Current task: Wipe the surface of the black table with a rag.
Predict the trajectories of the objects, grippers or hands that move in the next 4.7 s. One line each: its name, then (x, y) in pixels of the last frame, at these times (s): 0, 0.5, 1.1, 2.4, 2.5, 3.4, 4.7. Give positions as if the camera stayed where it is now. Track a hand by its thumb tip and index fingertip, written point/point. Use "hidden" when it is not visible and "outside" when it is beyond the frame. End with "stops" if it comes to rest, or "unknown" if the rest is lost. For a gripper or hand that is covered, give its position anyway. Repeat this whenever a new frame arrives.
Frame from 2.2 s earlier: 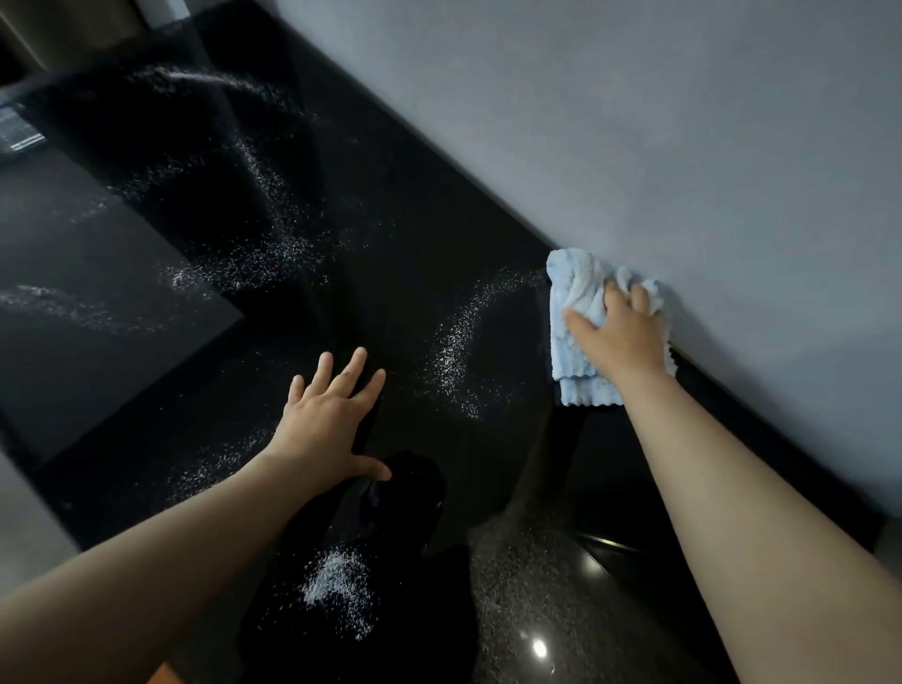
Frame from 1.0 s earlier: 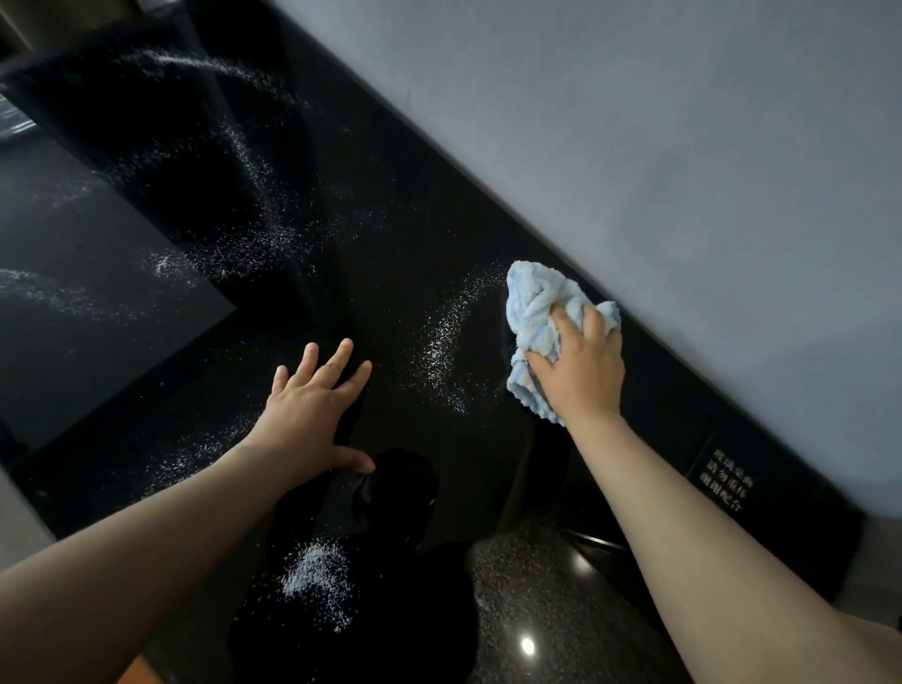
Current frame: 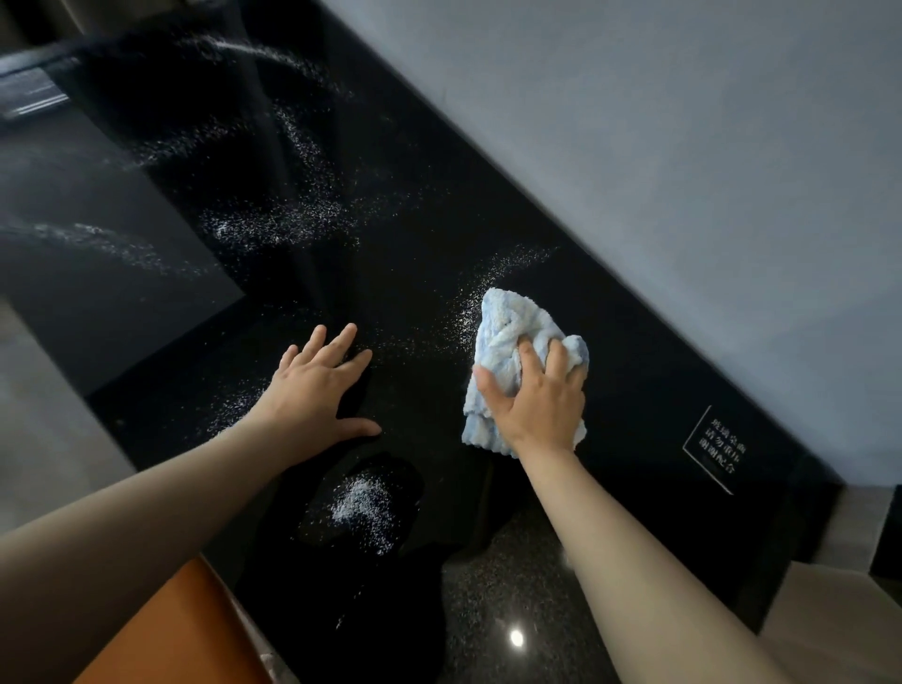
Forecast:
light blue rag: (520, 369) (504, 389) (457, 444) (369, 564) (357, 579) (290, 669) (489, 408)
left hand: (385, 424)/(371, 340) (339, 434)/(323, 351) (260, 521)/(228, 397) (249, 523)/(219, 399) (249, 525)/(218, 400) (250, 523)/(220, 400) (263, 449)/(227, 352)
right hand: (479, 364)/(525, 345) (470, 386)/(505, 362) (419, 445)/(457, 416) (330, 567)/(374, 527) (317, 584)/(364, 540) outside/(291, 637) (482, 391)/(521, 348)

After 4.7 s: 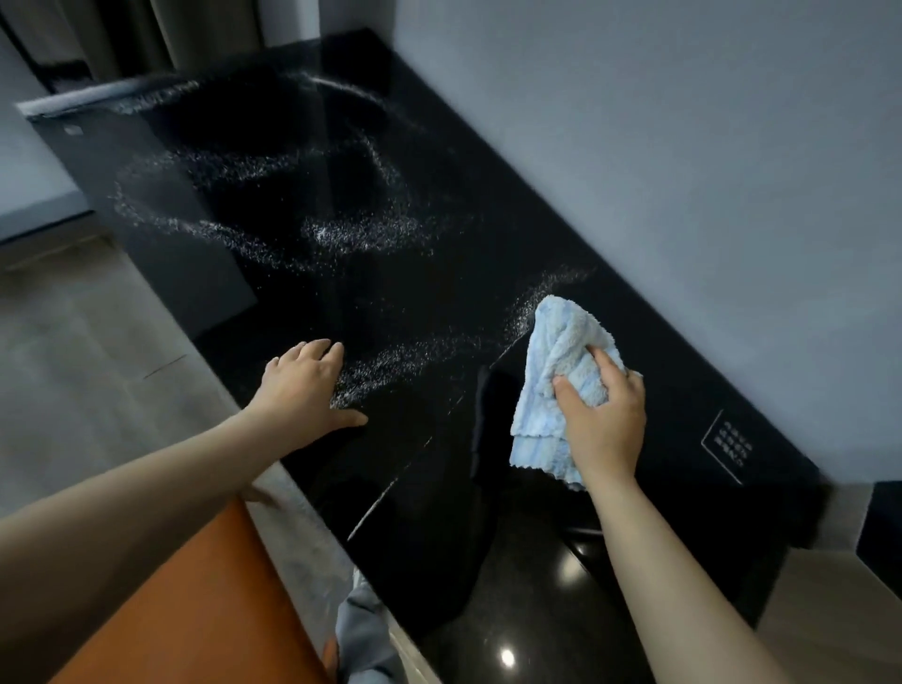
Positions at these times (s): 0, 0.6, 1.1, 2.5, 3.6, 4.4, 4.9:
light blue rag: (565, 388) (629, 285) (620, 284) (561, 333) (512, 387) (456, 458) (429, 488)
left hand: (370, 416)/(337, 335) (452, 371)/(431, 282) (448, 381)/(438, 287) (449, 381)/(438, 288) (393, 424)/(359, 322) (343, 455)/(299, 349) (341, 454)/(299, 350)
right hand: (561, 373)/(591, 341) (618, 274)/(638, 250) (611, 280)/(624, 252) (550, 333)/(560, 302) (499, 387)/(511, 350) (442, 458)/(456, 412) (416, 487)/(433, 440)

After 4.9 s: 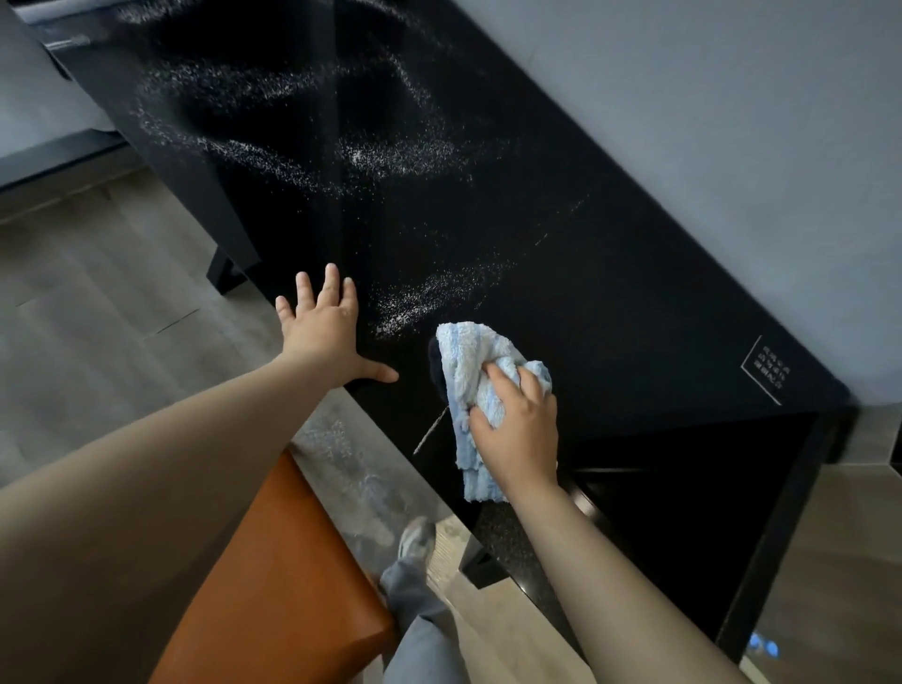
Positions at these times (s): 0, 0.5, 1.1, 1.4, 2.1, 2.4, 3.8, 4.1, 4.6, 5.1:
light blue rag: (489, 406) (480, 416) (445, 473) (435, 507) (592, 305) (637, 232) (593, 229) (574, 248) (541, 287) (498, 335)
left hand: (399, 376)/(347, 274) (398, 376)/(346, 273) (395, 365)/(347, 272) (394, 365)/(348, 272) (413, 345)/(360, 272) (473, 299)/(424, 216) (473, 247)/(434, 206) (470, 240)/(433, 209) (439, 292)/(410, 240) (358, 366)/(330, 278)
right hand: (477, 406)/(490, 361) (466, 421)/(478, 374) (429, 480)/(439, 424) (434, 506)/(429, 451) (583, 289)/(600, 250) (629, 218)/(644, 187) (585, 224)/(589, 194) (562, 245)/(570, 212) (530, 285)/(535, 250) (485, 336)/(490, 295)

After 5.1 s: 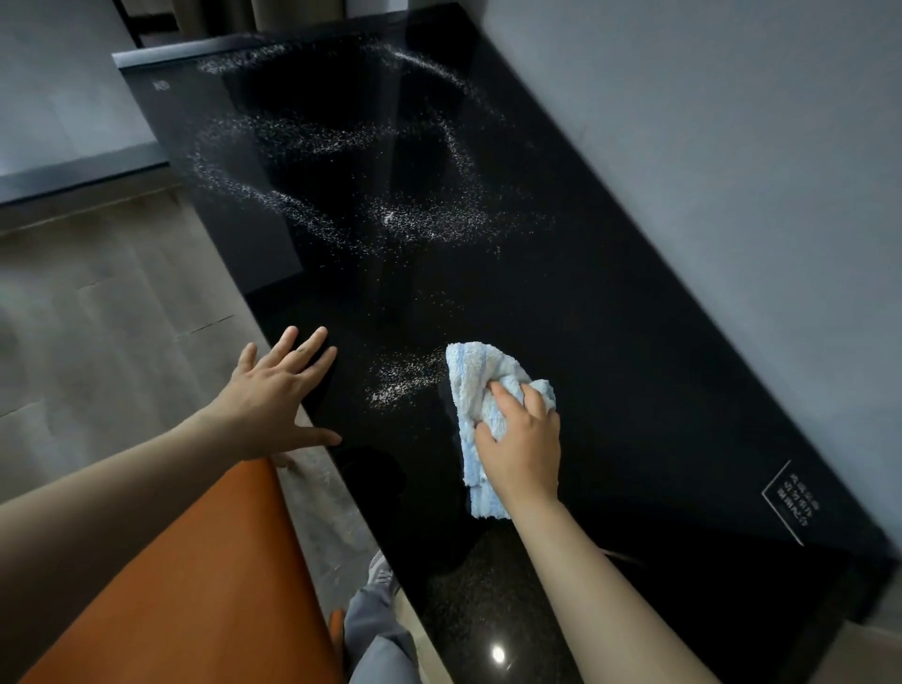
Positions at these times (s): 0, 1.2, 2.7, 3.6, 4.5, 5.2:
light blue rag: (495, 423) (355, 555) outside hidden hidden outside
left hand: (345, 437)/(336, 341) (225, 521)/(218, 480) outside unknown
right hand: (481, 422)/(493, 380) (347, 558)/(352, 498) outside unknown

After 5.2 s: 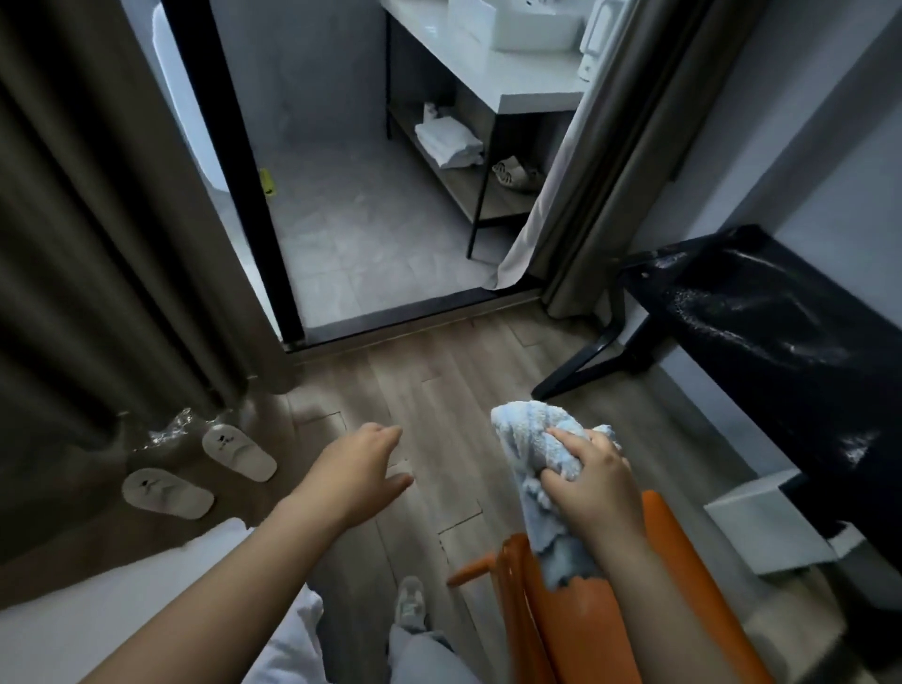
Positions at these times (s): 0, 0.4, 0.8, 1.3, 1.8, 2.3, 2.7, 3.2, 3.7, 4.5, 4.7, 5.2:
light blue rag: (550, 477) (559, 377) (610, 343) (672, 314) (805, 339) (883, 348) outside outside outside outside outside outside
left hand: (418, 468)/(404, 428) (461, 345)/(453, 322) (528, 294)/(522, 279) (610, 256)/(614, 249) (734, 282)/(738, 277) (813, 286)/(829, 281) (840, 287)/(851, 286) (859, 322)/(858, 305) (860, 364)/(868, 329) (843, 371)/(860, 336) stops
right hand: (548, 470)/(552, 425) (562, 366)/(570, 338) (616, 328)/(632, 309) (681, 296)/(715, 303) (827, 315)/(855, 339) outside outside outside outside outside outside outside

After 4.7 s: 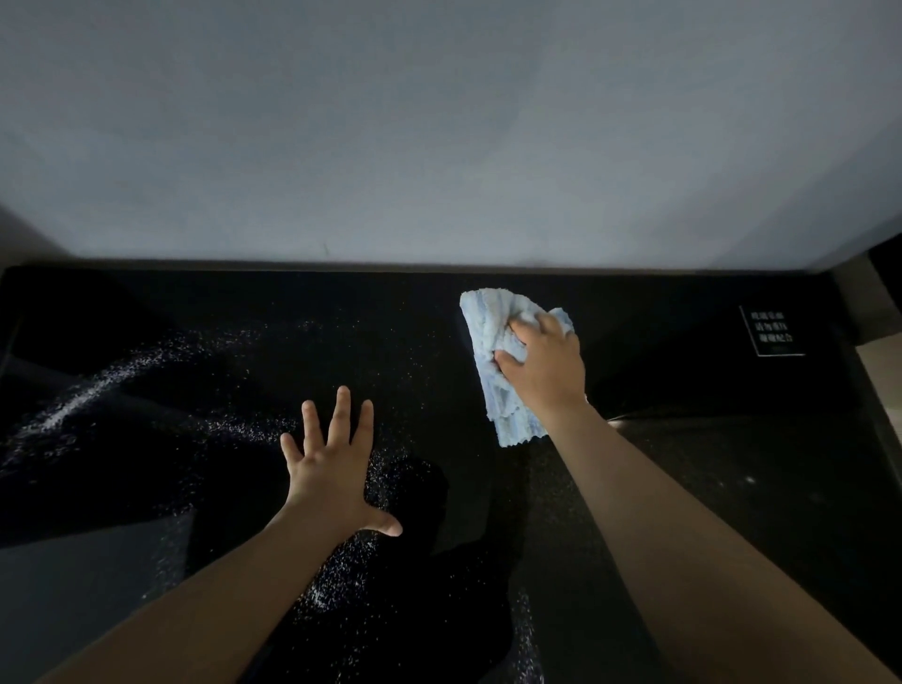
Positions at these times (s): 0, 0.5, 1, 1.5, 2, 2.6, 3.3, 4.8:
light blue rag: (512, 362) (513, 402) (519, 449) (521, 510) (528, 588) outside outside (487, 353)
left hand: (404, 530)/(364, 399) (404, 530)/(364, 399) (403, 532)/(366, 398) (409, 559)/(372, 428) outside/(374, 509) outside/(378, 510) outside/(379, 513) (357, 505)/(325, 381)
right hand: (498, 350)/(513, 319) (500, 392)/(517, 358) (504, 436)/(524, 399) (508, 496)/(531, 455) (514, 572)/(540, 527) outside/(560, 650) outside (474, 327)/(495, 292)

